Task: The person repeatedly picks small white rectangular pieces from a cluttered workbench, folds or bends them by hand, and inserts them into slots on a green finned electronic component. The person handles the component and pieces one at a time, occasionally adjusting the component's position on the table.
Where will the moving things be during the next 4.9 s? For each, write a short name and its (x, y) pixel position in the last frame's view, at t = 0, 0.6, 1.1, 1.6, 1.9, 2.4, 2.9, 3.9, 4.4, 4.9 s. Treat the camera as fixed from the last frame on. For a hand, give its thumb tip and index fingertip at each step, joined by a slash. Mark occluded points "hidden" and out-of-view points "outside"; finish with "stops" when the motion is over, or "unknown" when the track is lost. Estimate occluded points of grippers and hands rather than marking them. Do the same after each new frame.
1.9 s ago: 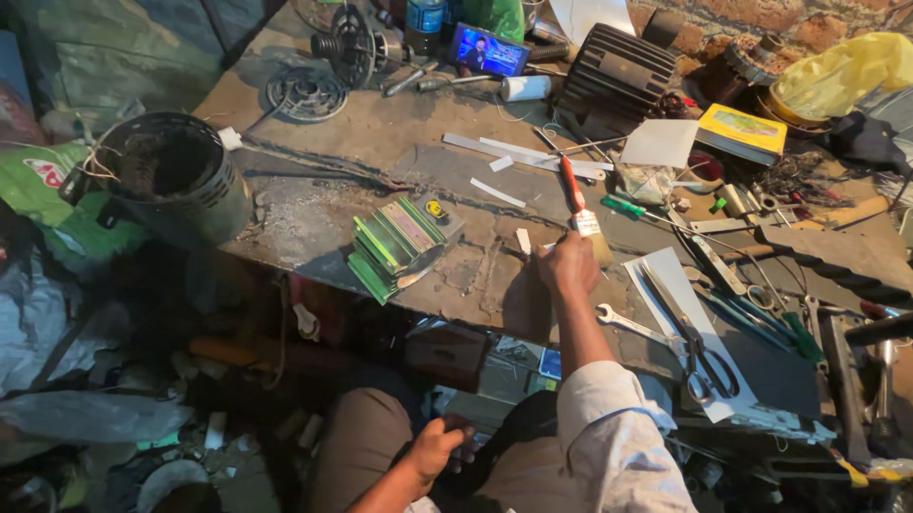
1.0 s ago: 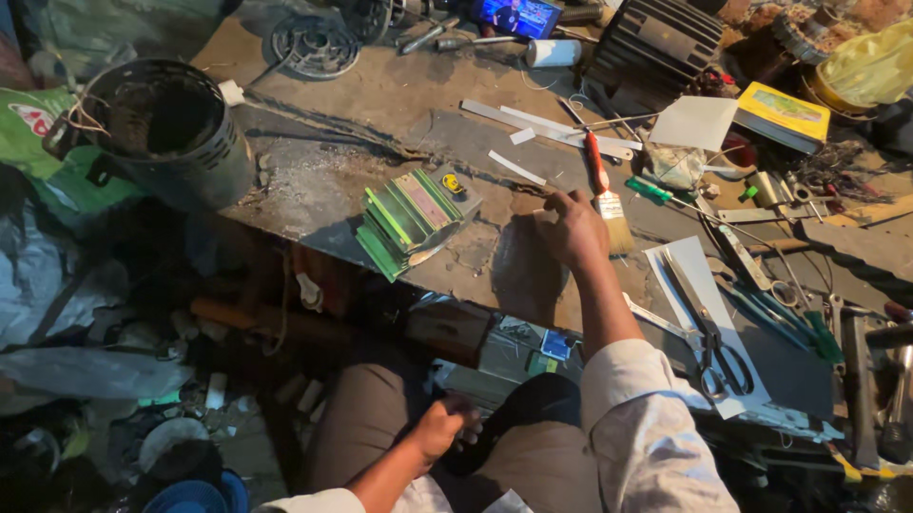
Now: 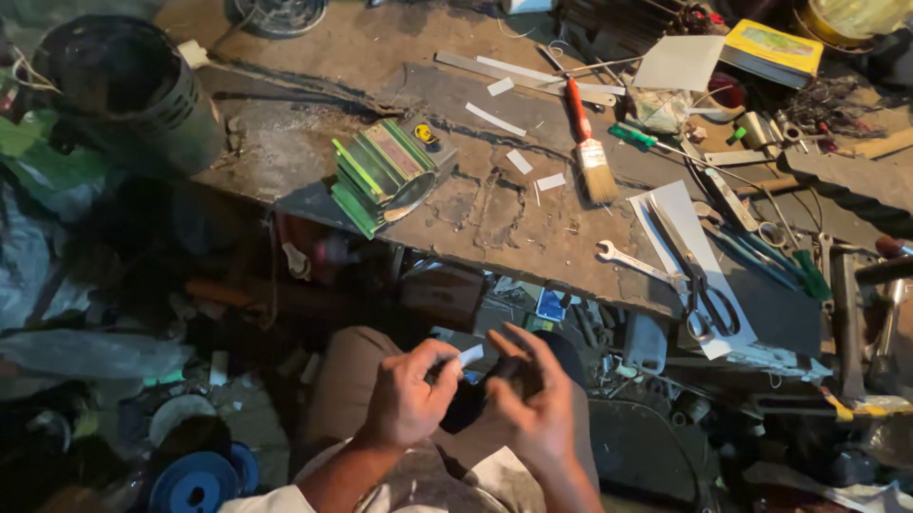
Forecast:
small white paper piece: (469, 355) (492, 405) (496, 403) (487, 421) (488, 428) (497, 434) (517, 456) (506, 435) (530, 457) (528, 469)
left hand: (456, 363)/(455, 359) (493, 407)/(484, 405) (487, 410)/(483, 409) (481, 425)/(483, 423) (484, 432)/(477, 427) (490, 439)/(485, 434) (511, 466)/(514, 457) (490, 449)/(504, 427) (506, 468)/(525, 447) (518, 476)/(529, 458)
right hand: (492, 385)/(510, 334) (497, 406)/(494, 398) (518, 406)/(508, 388) (499, 425)/(499, 417) (491, 431)/(496, 425) (502, 443)/(503, 439) (521, 464)/(525, 457) (593, 453)/(582, 427) (556, 490)/(561, 472) (539, 478)/(541, 465)

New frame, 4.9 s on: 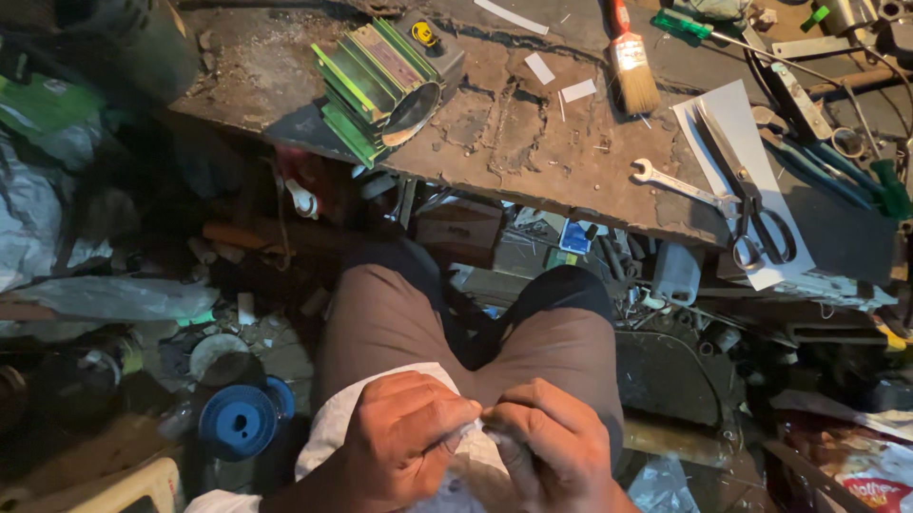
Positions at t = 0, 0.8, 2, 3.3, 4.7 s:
small white paper piece: (476, 422) (485, 418) (503, 449) (648, 177) (627, 168)
silver open-ended wrench: (686, 188) (686, 188) (686, 188) (684, 162) (637, 182)
left hand: (465, 429)/(475, 410) (465, 434)/(480, 416) (503, 434)/(506, 436) (642, 217)/(653, 178) (620, 219)/(637, 172)
right hand: (491, 430)/(493, 417) (526, 428)/(537, 403) (515, 448)/(527, 441) (694, 167)/(705, 164) (650, 186)/(665, 185)

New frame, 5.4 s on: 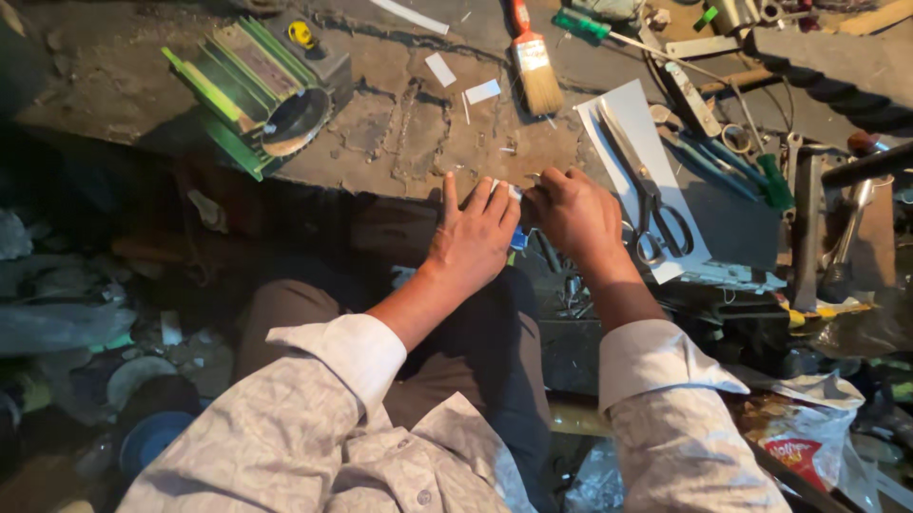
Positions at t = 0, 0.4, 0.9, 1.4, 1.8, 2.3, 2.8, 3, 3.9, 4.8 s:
small white paper piece: (506, 190) (491, 240) (468, 310) (443, 389) (396, 384) (391, 396) (392, 423) (392, 427) (393, 490) (406, 497)
silver open-ended wrench: (532, 182) (550, 177) (576, 194) stops
left hand: (511, 235)/(516, 191) (538, 191)/(537, 185) (529, 210)/(532, 207) (430, 413)/(426, 404) (382, 384)/(386, 378) (379, 408)/(377, 401) (383, 436)/(371, 429) (383, 440)/(372, 436) outside/(376, 497) outside/(385, 503)
right hand: (530, 193)/(545, 190) (558, 182)/(583, 155) (552, 269)/(552, 265) (449, 358)/(452, 352) (424, 371)/(422, 365) (403, 399)/(407, 395) (407, 433)/(407, 421) (404, 442)/(406, 427) outside/(430, 504) outside/(422, 480)

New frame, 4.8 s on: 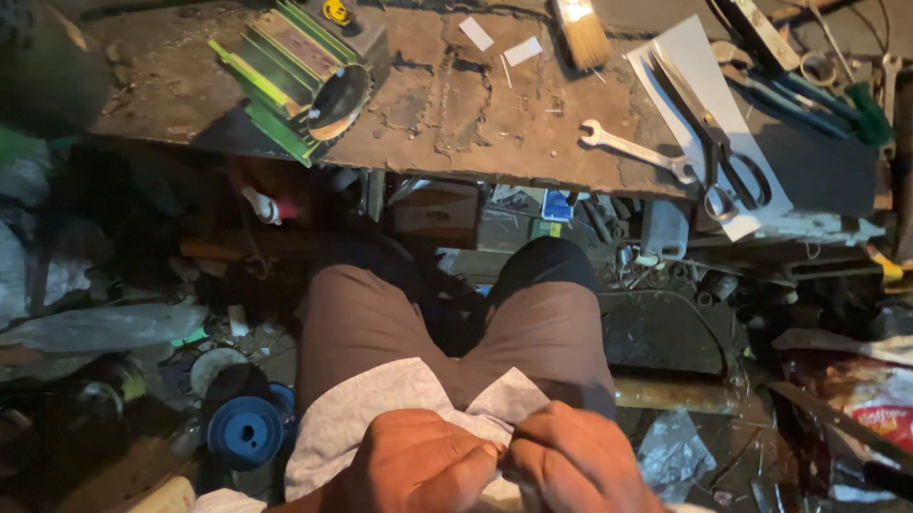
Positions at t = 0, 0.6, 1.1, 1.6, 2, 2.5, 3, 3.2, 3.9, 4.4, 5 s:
small white paper piece: (502, 453) (500, 449) (495, 442) (503, 416) (502, 397) (550, 271) (586, 175) (597, 149) (570, 150) stops
silver open-ended wrench: (638, 151) (638, 151) (638, 151) (638, 151) (638, 151) (638, 151) (611, 132) (610, 128) (599, 154) (594, 137) (591, 152)
left hand: (482, 489)/(484, 458) (485, 462)/(480, 446) (481, 453)/(475, 432) (490, 427)/(488, 413) (492, 398)/(481, 388) (568, 238)/(585, 219) (603, 163)/(600, 163) (593, 170)/(590, 171) (571, 199)/(582, 156) (569, 191)/(579, 148) (563, 205)/(572, 153)
right hand: (510, 475)/(517, 436) (513, 466)/(518, 449) (511, 458)/(512, 420) (510, 419)/(522, 413) (511, 411)/(520, 401) (623, 255)/(625, 238) (643, 149)/(643, 141) (648, 137)/(647, 126) (602, 154)/(619, 148) (594, 143)/(612, 141) (594, 159)/(611, 155)

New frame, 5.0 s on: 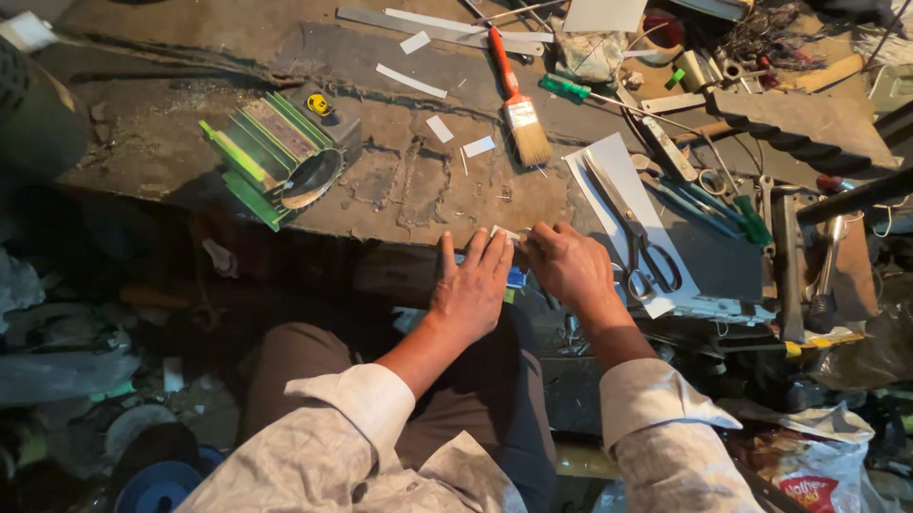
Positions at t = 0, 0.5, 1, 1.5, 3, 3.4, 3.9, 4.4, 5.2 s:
small white paper piece: (504, 234) (502, 236) hidden hidden (369, 405) (347, 364) (317, 195) (311, 186) (301, 172)
silver open-ended wrench: (524, 239) (523, 238) (580, 225) stops
green finned motor housing: (281, 157) (281, 157) (281, 157) (281, 157) (281, 157) (281, 157) (290, 161) (291, 156) (299, 151)
left hand: (497, 285)/(505, 240) (498, 282)/(507, 240) (527, 243)/(525, 243) (530, 231)/(531, 228) (365, 400)/(359, 399) (316, 330)/(314, 324) (285, 135)/(284, 107) (279, 136)/(276, 109) (286, 128)/(281, 105)
right hand: (523, 247)/(538, 245) (524, 248)/(538, 248) (569, 192)/(601, 168) (482, 471)/(477, 424) (371, 429)/(364, 401) (357, 375)/(355, 360) (315, 210)/(315, 194) (295, 184)/(298, 177) (297, 181)/(309, 167)

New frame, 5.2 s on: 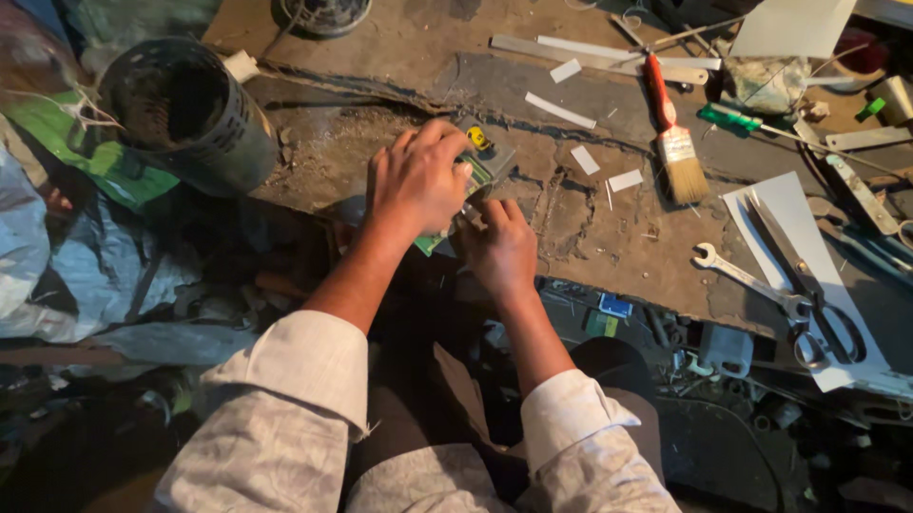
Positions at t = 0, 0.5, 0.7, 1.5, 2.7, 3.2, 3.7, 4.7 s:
green finned motor housing: (456, 185) (464, 183) (463, 184) (463, 185) (436, 177) (417, 170) (414, 168) (419, 175)
left hand: (466, 171)/(463, 149) (472, 165)/(473, 144) (478, 164)/(477, 143) (493, 165)/(491, 148) (450, 113)/(449, 107) (440, 166)/(448, 158) (437, 155)/(439, 151) (367, 112)/(370, 108)
right hand: (463, 221)/(476, 208) (466, 214)/(481, 206) (471, 216)/(482, 214) (494, 205)/(546, 160) (490, 202)/(540, 159) (482, 192)/(531, 148) (480, 189)/(527, 146) (474, 189)/(518, 146)

